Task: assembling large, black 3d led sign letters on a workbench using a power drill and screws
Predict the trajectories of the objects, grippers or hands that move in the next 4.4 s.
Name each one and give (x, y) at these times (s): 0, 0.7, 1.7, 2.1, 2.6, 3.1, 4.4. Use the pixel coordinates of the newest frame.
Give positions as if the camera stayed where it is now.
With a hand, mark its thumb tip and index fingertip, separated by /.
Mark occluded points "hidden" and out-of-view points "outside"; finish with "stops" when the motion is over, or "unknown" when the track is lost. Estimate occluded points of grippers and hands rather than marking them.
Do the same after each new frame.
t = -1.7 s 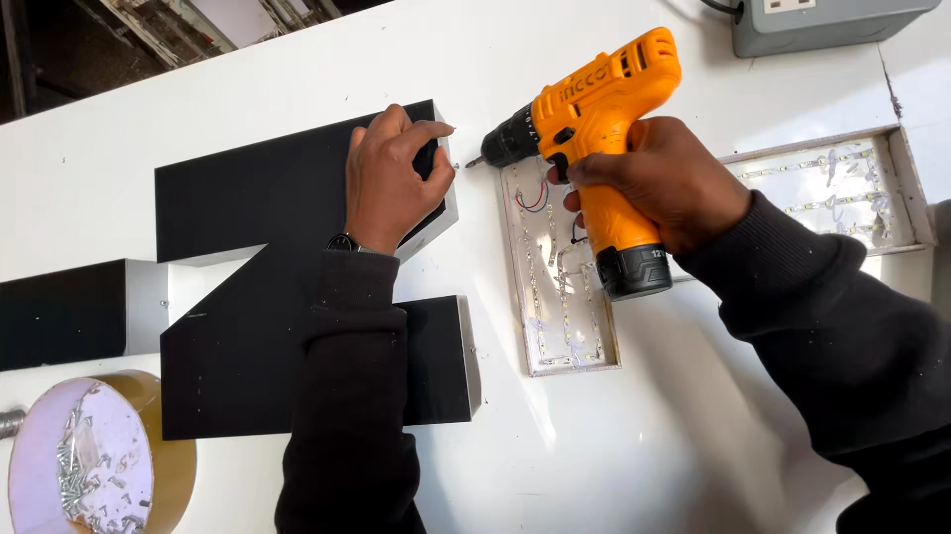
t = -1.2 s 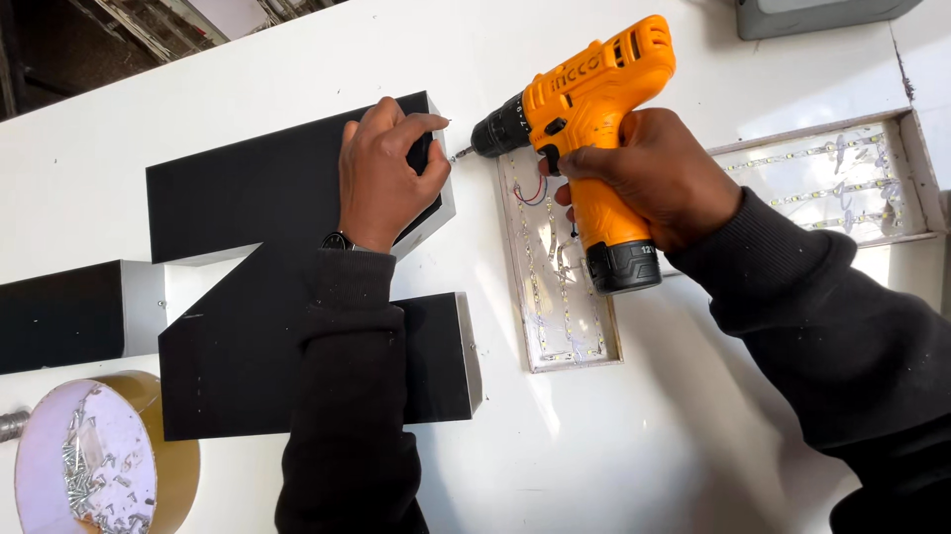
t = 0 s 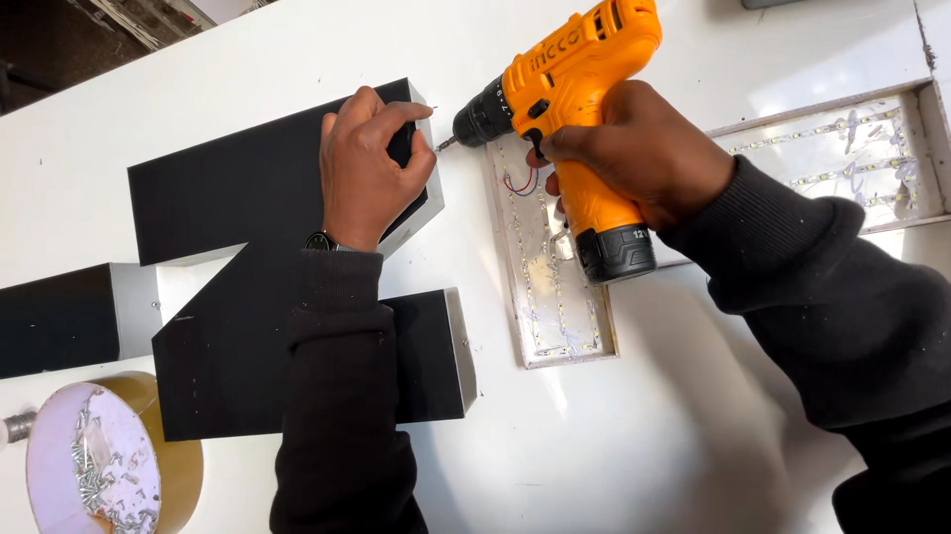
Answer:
orange cordless drill: (574, 104) (572, 107) (563, 92) (560, 95) (554, 94) (767, 92) (778, 440)
left hand: (415, 134)/(428, 113) (416, 136)/(426, 115) (416, 134)/(427, 113) (415, 128)/(411, 68) (410, 113)/(406, 65) (395, 124)/(403, 68) (410, 309)/(400, 282)
right hand: (546, 146)/(534, 138) (545, 148)/(536, 145) (535, 131)/(525, 125) (535, 132)/(520, 125) (526, 135)/(519, 122) (712, 135)/(683, 86) (753, 479)/(725, 463)

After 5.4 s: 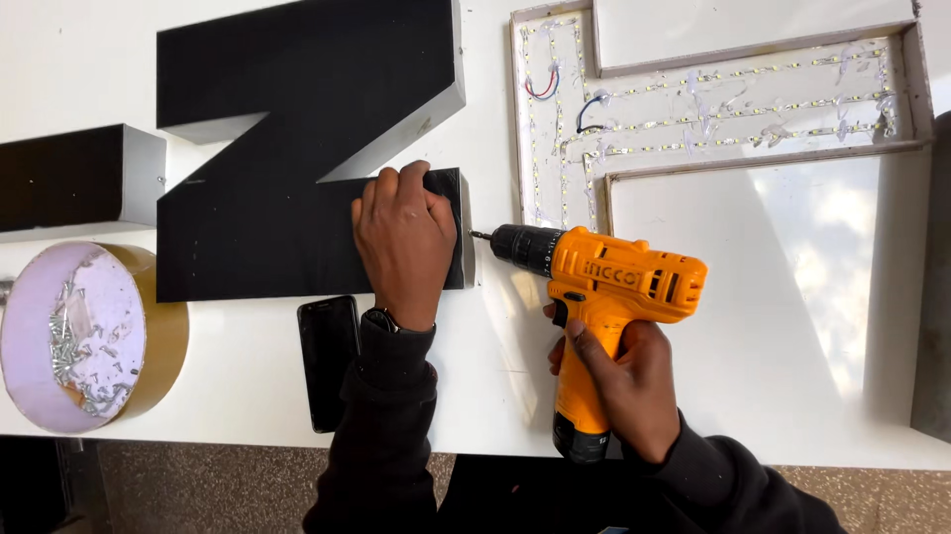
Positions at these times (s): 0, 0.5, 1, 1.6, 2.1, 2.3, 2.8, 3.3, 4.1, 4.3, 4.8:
orange cordless drill: (602, 307) (618, 280) (617, 281) (613, 286) (617, 277) (621, 268) (613, 263) (617, 266) (620, 263) (621, 258) (622, 247)
right hand: (573, 321)/(554, 322) (564, 281)/(560, 295) (564, 279)/(575, 322) (569, 287)/(573, 298) (572, 278)/(577, 302) (577, 276)/(581, 307) (572, 273)/(579, 295) (576, 283)/(588, 282) (578, 270)/(588, 274) (576, 266)/(588, 273) (596, 258)/(592, 275)

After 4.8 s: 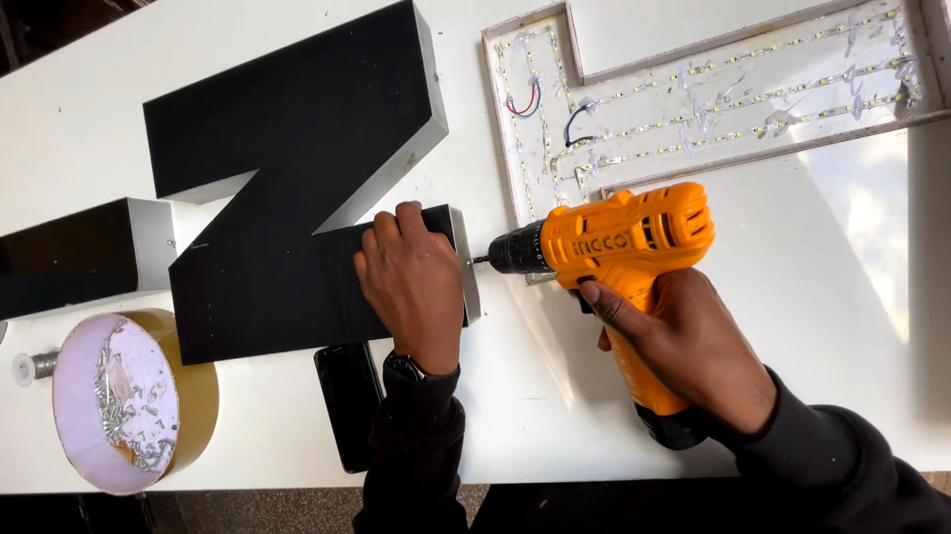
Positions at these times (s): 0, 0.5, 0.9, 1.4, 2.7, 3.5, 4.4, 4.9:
orange cordless drill: (618, 270) (623, 272) (626, 270) (622, 270) (690, 389) (698, 419) (693, 401) (693, 401)
left hand: (408, 240)/(416, 222) (409, 238)/(416, 216) (410, 239)/(416, 219) (410, 240)/(417, 220) (491, 322)/(415, 198) (448, 345)/(439, 312) (857, 423)/(847, 391) outside
right hand: (592, 287)/(592, 301) (586, 295)/(585, 281) (597, 284)/(584, 283) (593, 285)/(585, 286) (689, 389)/(694, 317) (692, 420)/(659, 412) outside outside

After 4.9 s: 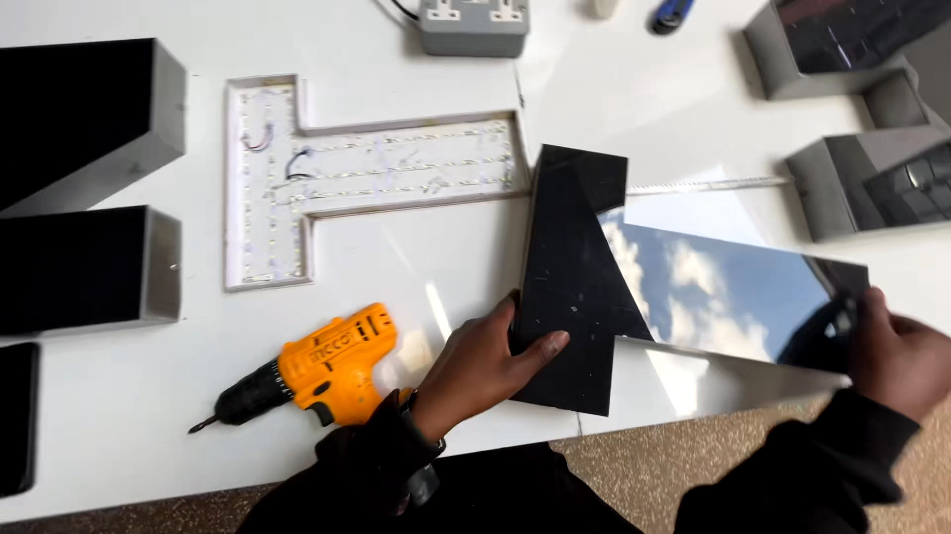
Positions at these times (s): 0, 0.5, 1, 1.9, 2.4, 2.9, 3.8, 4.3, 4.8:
orange cordless drill: (334, 378) (334, 378) (334, 378) (334, 378) (334, 378) (336, 362) (384, 468) (425, 474) (443, 476)
black letter T cover: (661, 289) (591, 184) (361, 144) (362, 155) stops
small silver screw: hidden hidden hidden hidden hidden hidden hidden (225, 350) (246, 344)
left hand: (564, 337)/(547, 311) (365, 287)/(365, 230) (218, 223)/(220, 228) (229, 199)/(229, 221) (157, 255)/(161, 224) (182, 324)/(217, 288) (162, 315)/(176, 336) (205, 335)/(220, 352) (234, 327)/(251, 341)
right hand: (873, 287)/(880, 340) (792, 178)/(792, 171) (535, 116)/(554, 97) (530, 144)/(551, 135) (484, 217)/(500, 215) (352, 417)/(401, 380) (388, 475)/(403, 466) (446, 484)/(445, 452) (462, 483)/(461, 463)

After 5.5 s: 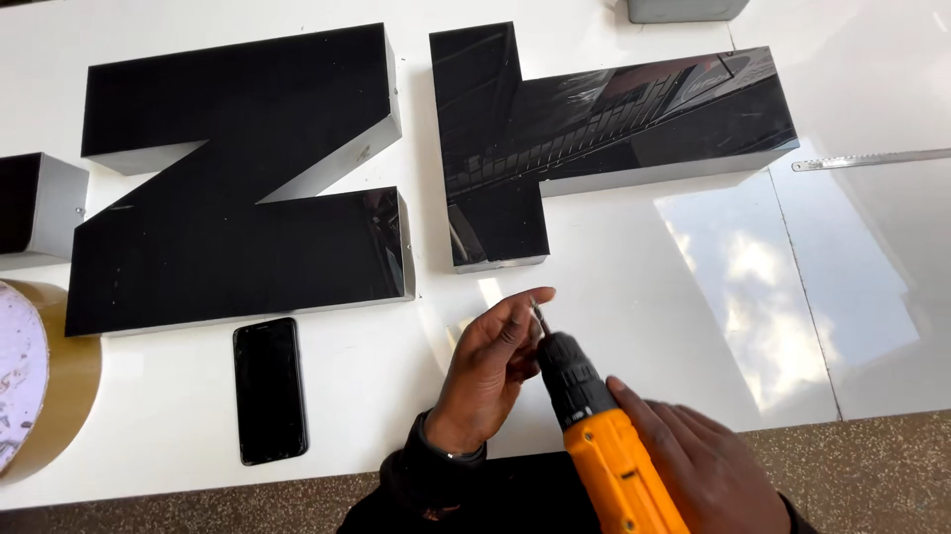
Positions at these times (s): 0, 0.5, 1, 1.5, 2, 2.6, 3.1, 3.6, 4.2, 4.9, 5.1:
orange cordless drill: (609, 460) (540, 431) (523, 427) (522, 424) (517, 423) (516, 422) (519, 418) (518, 414) (544, 438) outside outside
small silver screw: (532, 303) (498, 272) (491, 274) (495, 270) (493, 269) (493, 267) (494, 267) (493, 263) (496, 266) (496, 266) hidden
left hand: (522, 310)/(548, 296) (444, 310)/(473, 247) (448, 309)/(477, 246) (448, 310)/(477, 246) (448, 310)/(477, 247) (450, 312)/(478, 247) (452, 312)/(479, 248) (454, 313)/(480, 248) (450, 311)/(445, 252) (631, 281)/(654, 281) (708, 287)/(716, 276)
right hand: (612, 483)/(618, 382) (567, 406)/(544, 344) (552, 402)/(529, 347) (549, 401)/(531, 348) (547, 398)/(527, 347) (536, 397)/(527, 339) (544, 394)/(529, 336) (543, 386)/(529, 332) (569, 405)/(557, 352) (922, 374)/(895, 329) outside

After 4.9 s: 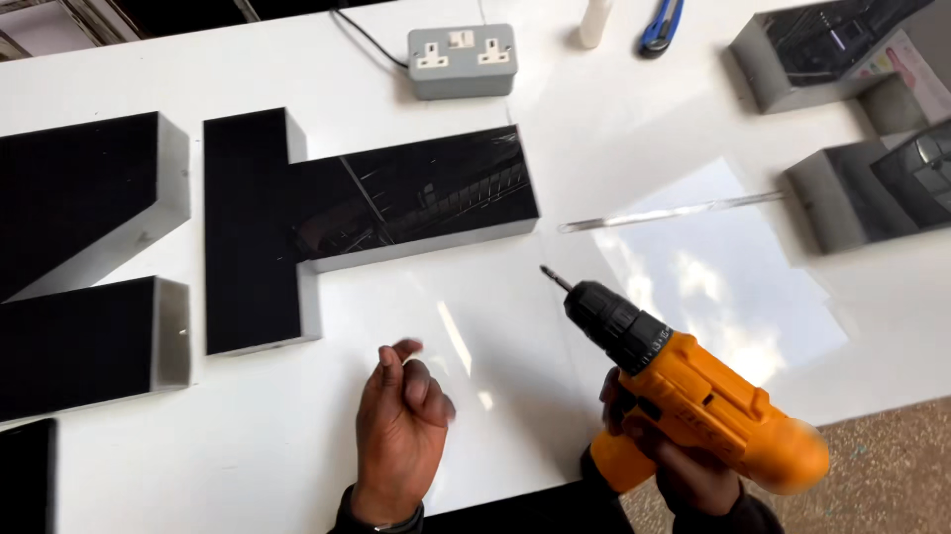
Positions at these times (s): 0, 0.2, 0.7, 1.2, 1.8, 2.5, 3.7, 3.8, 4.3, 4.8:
orange cordless drill: (687, 408) (726, 369) (722, 347) (685, 340) (686, 341) (677, 339) (691, 338) stops
small silver screw: hidden hidden hidden hidden (545, 286) (524, 288) (536, 283) stops
left hand: (384, 352)/(416, 349) (469, 349)/(478, 338) (524, 287)/(540, 277) (542, 286)/(548, 262) (540, 289)/(540, 270) (523, 294)/(514, 276) (532, 287)/(535, 274) (529, 287)/(534, 274) (532, 286)/(544, 276) (535, 287)/(544, 277)
right hand: (632, 426)/(621, 381) (690, 402)/(665, 372) (697, 376)/(672, 353) (663, 376)/(642, 349) (662, 373)/(641, 349) (660, 375)/(633, 351) (670, 370)/(650, 332) stops

